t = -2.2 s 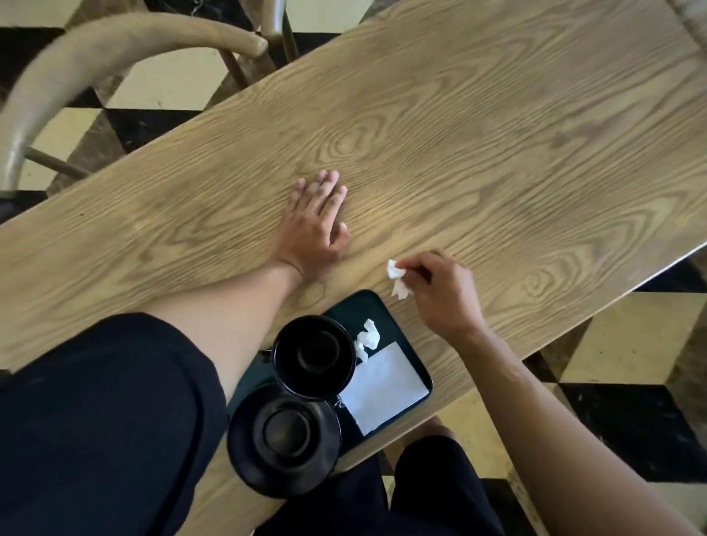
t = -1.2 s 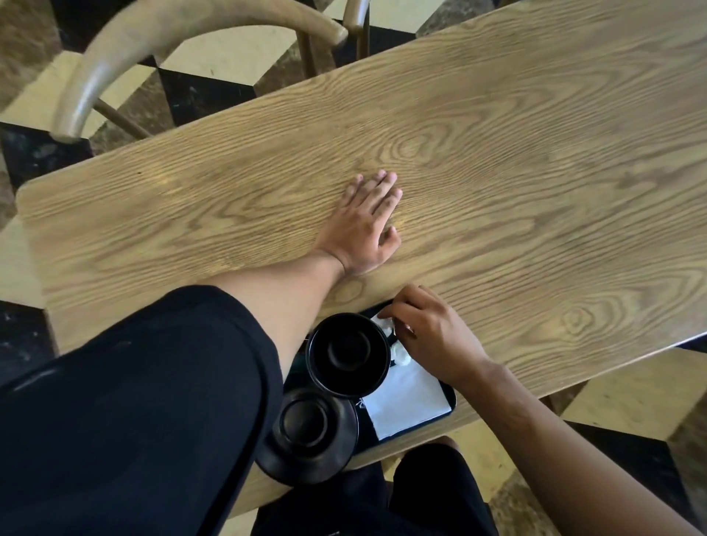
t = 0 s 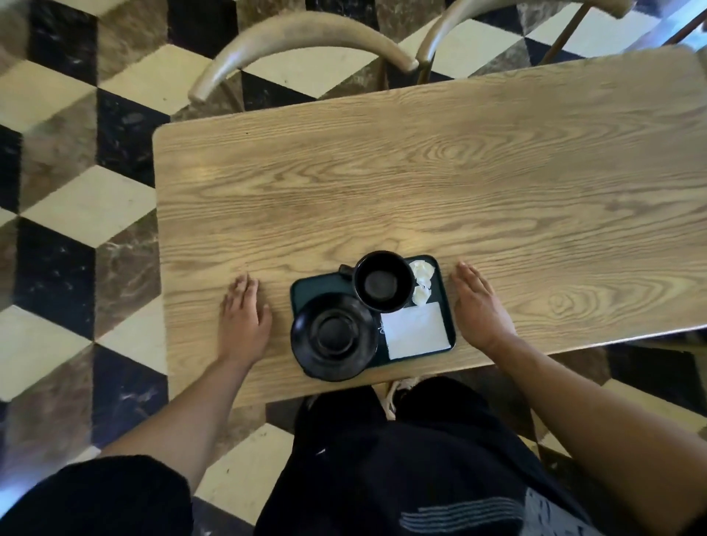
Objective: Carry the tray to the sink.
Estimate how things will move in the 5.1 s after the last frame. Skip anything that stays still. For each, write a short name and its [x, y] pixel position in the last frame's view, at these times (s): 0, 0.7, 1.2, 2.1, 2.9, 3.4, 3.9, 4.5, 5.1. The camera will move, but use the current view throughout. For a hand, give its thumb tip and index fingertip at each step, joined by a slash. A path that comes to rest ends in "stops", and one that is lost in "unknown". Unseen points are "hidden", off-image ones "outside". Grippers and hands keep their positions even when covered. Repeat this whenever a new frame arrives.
crumpled white tissue: [422, 271] [422, 271] [422, 271] [422, 271] [422, 272] [421, 275] [407, 279] [360, 295] [264, 368]
crumpled white tissue: [421, 294] [421, 294] [421, 294] [421, 294] [421, 294] [421, 297] [406, 303] [367, 321] [279, 392]
dark green tray: [372, 315] [372, 315] [372, 315] [373, 317] [373, 316] [371, 321] [356, 329] [328, 362] [259, 441]
black cup: [382, 281] [382, 281] [382, 281] [382, 281] [383, 282] [381, 286] [361, 294] [317, 328] [223, 425]
black saucer: [335, 336] [335, 336] [335, 336] [335, 336] [335, 337] [332, 340] [313, 354] [294, 408] [234, 507]
flat white napkin: [414, 330] [414, 330] [414, 330] [414, 330] [415, 331] [414, 335] [401, 343] [377, 361] [303, 426]
left hand: [264, 310]/[251, 286] [332, 424]/[325, 413] [320, 415]/[319, 426] [278, 325]/[295, 330] [294, 324]/[304, 327] [293, 325]/[300, 328] [274, 340]/[279, 341] [247, 405]/[256, 408] [192, 514]/[199, 516]
right hand: [467, 300]/[460, 267] [465, 382]/[457, 379] [446, 390]/[450, 403] [455, 289]/[445, 303] [445, 287]/[435, 304] [443, 292]/[433, 297] [432, 295]/[419, 308] [389, 300]/[381, 313] [303, 363]/[298, 377]

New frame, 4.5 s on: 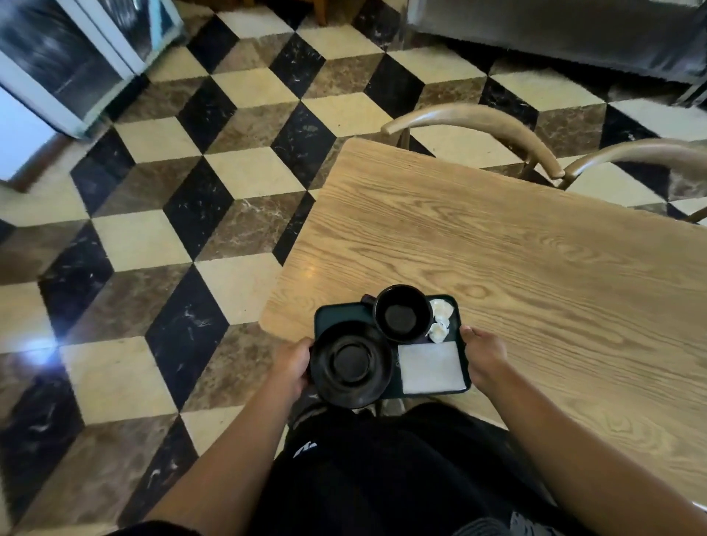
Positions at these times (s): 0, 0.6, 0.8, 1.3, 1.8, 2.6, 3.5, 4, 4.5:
crumpled white tissue: [442, 311] [348, 321] [308, 325] [229, 327] [196, 283] [211, 205] [254, 119] [295, 62] [335, 26]
crumpled white tissue: [439, 332] [349, 343] [308, 347] [229, 349] [196, 301] [207, 220] [243, 129] [286, 70] [325, 33]
dark green tray: [390, 348] [313, 374] [274, 378] [199, 381] [170, 335] [178, 245] [216, 139] [258, 81] [298, 43]
black cup: [402, 313] [306, 339] [265, 342] [183, 345] [154, 299] [171, 208] [221, 107] [266, 49] [308, 11]
black saucer: [351, 364] [274, 407] [232, 412] [153, 416] [128, 363] [138, 257] [179, 133] [227, 73] [270, 30]
flat white napkin: [431, 367] [353, 380] [312, 385] [231, 386] [199, 335] [203, 247] [229, 148] [273, 87] [310, 48]
left hand: [315, 346]/[320, 351] [238, 398]/[242, 402] [199, 403]/[204, 407] [122, 409]/[125, 413] [97, 361]/[100, 367] [113, 253]/[117, 257] [167, 117]/[171, 128] [215, 66]/[215, 73] [261, 27]/[261, 32]
right hand: [461, 329]/[450, 335] [373, 337]/[365, 344] [334, 336]/[328, 341] [261, 331]/[254, 337] [226, 290]/[222, 295] [232, 218]/[232, 223] [263, 134]/[265, 140] [305, 82]/[298, 82] [343, 41]/[336, 38]

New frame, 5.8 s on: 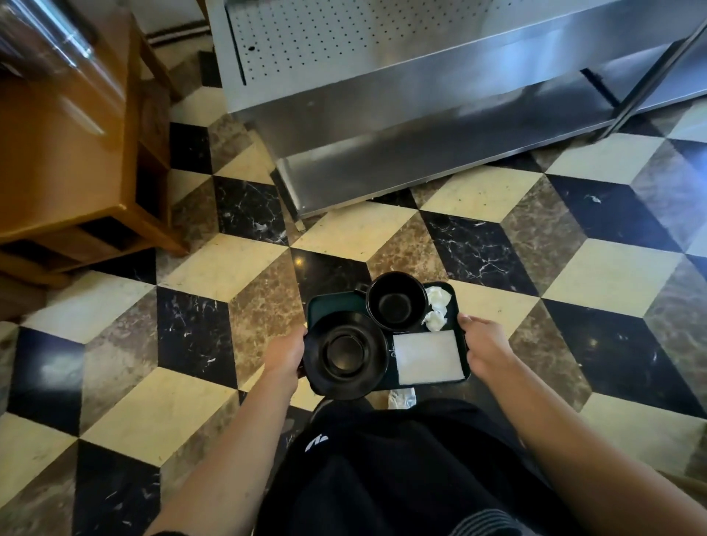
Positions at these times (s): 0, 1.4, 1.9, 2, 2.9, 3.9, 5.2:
crumpled white tissue: [439, 298] [408, 71] [401, 26] [396, 17] [370, 5] [370, 22] [367, 22]
crumpled white tissue: [434, 320] [407, 87] [403, 40] [397, 31] [371, 17] [371, 32] [368, 33]
dark green tray: [387, 336] [372, 108] [373, 63] [369, 54] [344, 36] [344, 49] [342, 49]
black cup: [397, 301] [378, 81] [374, 36] [368, 28] [348, 17] [348, 33] [346, 32]
black saucer: [345, 354] [343, 123] [347, 78] [343, 68] [322, 49] [323, 59] [321, 60]
flat white napkin: [428, 357] [405, 112] [404, 64] [398, 54] [369, 35] [369, 48] [367, 48]
left hand: [305, 332]/[310, 341] [309, 112]/[313, 120] [312, 67]/[318, 72] [309, 60]/[315, 65] [294, 41]/[297, 44] [296, 55]/[299, 58] [294, 57]/[299, 61]
right hand: [457, 314]/[452, 318] [424, 84]/[418, 89] [414, 36]/[413, 43] [410, 29]/[409, 37] [381, 17]/[383, 28] [384, 32]/[384, 38] [385, 33]/[382, 40]

